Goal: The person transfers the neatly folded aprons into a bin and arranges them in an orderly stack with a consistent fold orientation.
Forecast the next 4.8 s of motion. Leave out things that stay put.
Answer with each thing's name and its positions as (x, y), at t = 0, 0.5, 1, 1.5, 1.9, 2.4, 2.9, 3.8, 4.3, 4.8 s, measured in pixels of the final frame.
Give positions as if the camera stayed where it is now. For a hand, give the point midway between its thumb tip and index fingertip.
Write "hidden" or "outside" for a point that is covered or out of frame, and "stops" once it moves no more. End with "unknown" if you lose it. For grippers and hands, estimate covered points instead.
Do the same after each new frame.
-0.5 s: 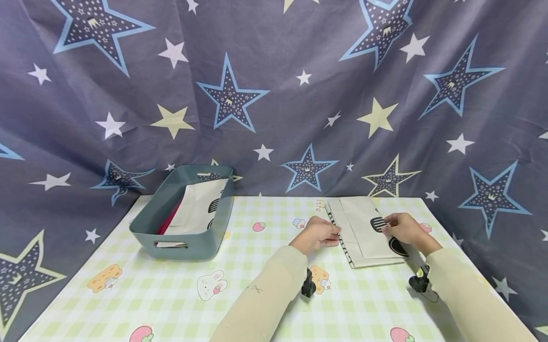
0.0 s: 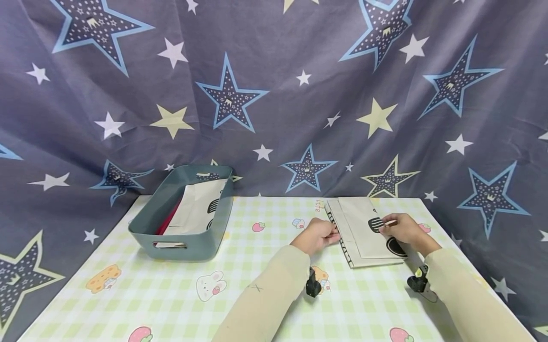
folded cream apron with black utensil print: (362, 230) (363, 229) (362, 228) (358, 227) (353, 223) (351, 220) (346, 217) (339, 212) (331, 211) (323, 209)
left hand: (329, 227) (333, 227) (336, 224) (330, 223) (325, 220) (321, 216) (316, 213) (306, 210) (299, 209) (291, 208)
right hand: (373, 225) (373, 221) (371, 222) (366, 223) (363, 218) (361, 214) (357, 212) (351, 207) (345, 205) (338, 203)

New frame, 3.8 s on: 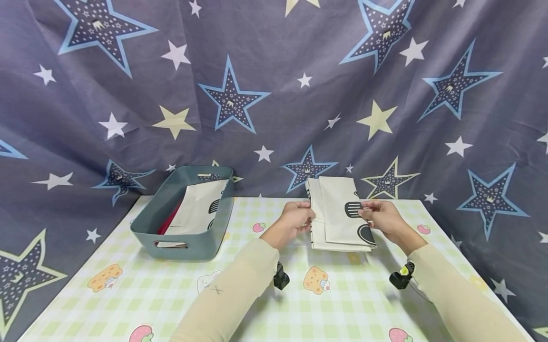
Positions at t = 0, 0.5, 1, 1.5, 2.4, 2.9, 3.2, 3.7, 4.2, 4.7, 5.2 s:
folded cream apron with black utensil print: (339, 213) (331, 212) (324, 210) (317, 206) (299, 207) (288, 205) (280, 203) (267, 199) (254, 196) (240, 192) (224, 191)
left hand: (307, 210) (299, 210) (291, 208) (284, 205) (264, 204) (253, 202) (246, 199) (234, 194) (221, 192) (206, 189) (192, 186)
right hand: (352, 208) (345, 206) (338, 203) (333, 201) (317, 201) (306, 199) (299, 198) (287, 194) (275, 190) (261, 185) (246, 184)

